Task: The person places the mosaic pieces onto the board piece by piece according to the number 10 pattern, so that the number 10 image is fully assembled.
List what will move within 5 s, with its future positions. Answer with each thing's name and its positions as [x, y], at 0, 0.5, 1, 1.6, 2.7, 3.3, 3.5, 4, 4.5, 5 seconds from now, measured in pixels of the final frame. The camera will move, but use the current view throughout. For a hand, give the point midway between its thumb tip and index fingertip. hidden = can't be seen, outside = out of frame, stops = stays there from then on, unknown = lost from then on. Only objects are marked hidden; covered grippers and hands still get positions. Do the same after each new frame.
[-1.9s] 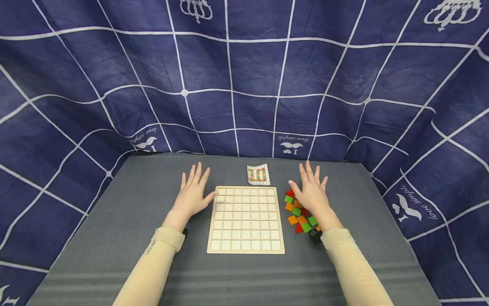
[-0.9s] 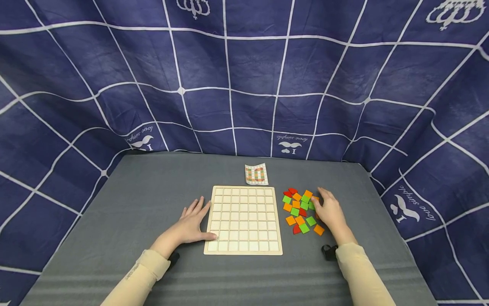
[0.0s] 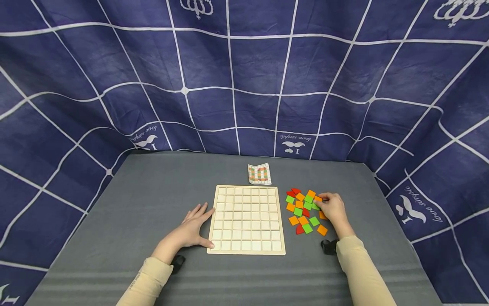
orange square mosaic tile: [318, 199] [323, 200] [302, 190] [246, 194] [220, 199] stops
right hand: [318, 202] [318, 202] [302, 191] [245, 194] [218, 199] [251, 187] [278, 183] [310, 192] [310, 197] [309, 193]

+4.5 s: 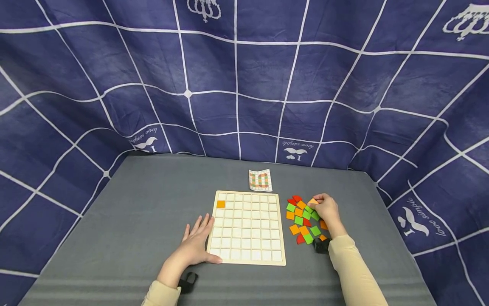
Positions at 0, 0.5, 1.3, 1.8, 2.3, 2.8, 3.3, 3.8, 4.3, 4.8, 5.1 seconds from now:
orange square mosaic tile: [313, 201] [312, 199] [246, 197] [232, 201] stops
right hand: [312, 204] [311, 201] [243, 199] [228, 203] [227, 204] [231, 202] [268, 188] [304, 196] [308, 208] stops

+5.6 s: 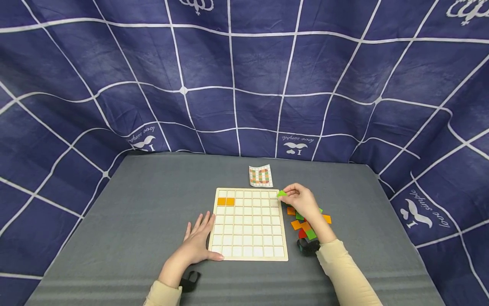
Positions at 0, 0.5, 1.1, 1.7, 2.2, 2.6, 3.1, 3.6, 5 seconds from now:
green square mosaic tile: [281, 194] [245, 203] [229, 209] stops
green square mosaic tile: [317, 211] [317, 211] [317, 211] [317, 211] [317, 211] [317, 211] [317, 211] [318, 210] [286, 203]
right hand: [280, 197] [244, 205] [227, 210] [227, 212] [244, 201] [277, 191] [313, 199] [314, 212] [284, 204]

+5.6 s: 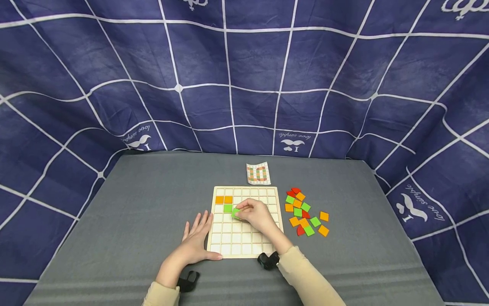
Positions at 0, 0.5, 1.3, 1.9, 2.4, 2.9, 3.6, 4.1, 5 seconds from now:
green square mosaic tile: [235, 212] [227, 215] stops
orange square mosaic tile: [325, 217] [325, 217] [325, 217] [325, 217] [325, 216] [324, 215] [324, 216] [309, 208] [238, 218]
right hand: [232, 214] [223, 217] [223, 219] [247, 207] [304, 205] [323, 215] [325, 220] [311, 213] [234, 221]

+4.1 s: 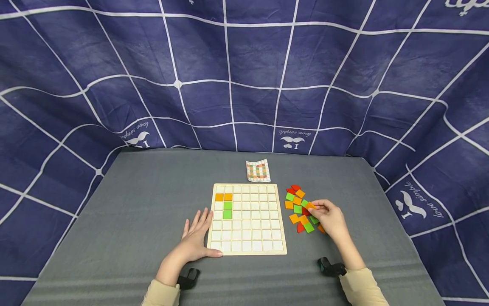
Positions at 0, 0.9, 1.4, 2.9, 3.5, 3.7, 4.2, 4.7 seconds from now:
orange square mosaic tile: [309, 206] [239, 216] [226, 222] stops
right hand: [311, 210] [234, 219] [223, 223] [275, 207] [312, 213] [312, 216] stops

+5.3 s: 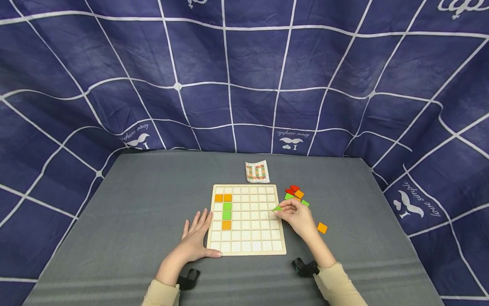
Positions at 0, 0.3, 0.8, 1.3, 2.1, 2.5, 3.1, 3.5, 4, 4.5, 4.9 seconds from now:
green square mosaic tile: [277, 209] [256, 212] [232, 223] [225, 233] stops
orange square mosaic tile: [322, 228] [322, 228] [322, 228] [322, 228] [322, 228] [322, 228] [322, 226] [322, 225] [322, 227] [321, 227] [300, 220]
right hand: [276, 212] [254, 216] [229, 227] [222, 235] [223, 236] [247, 223] [302, 217] [315, 224] [320, 232] [320, 231] [298, 223]

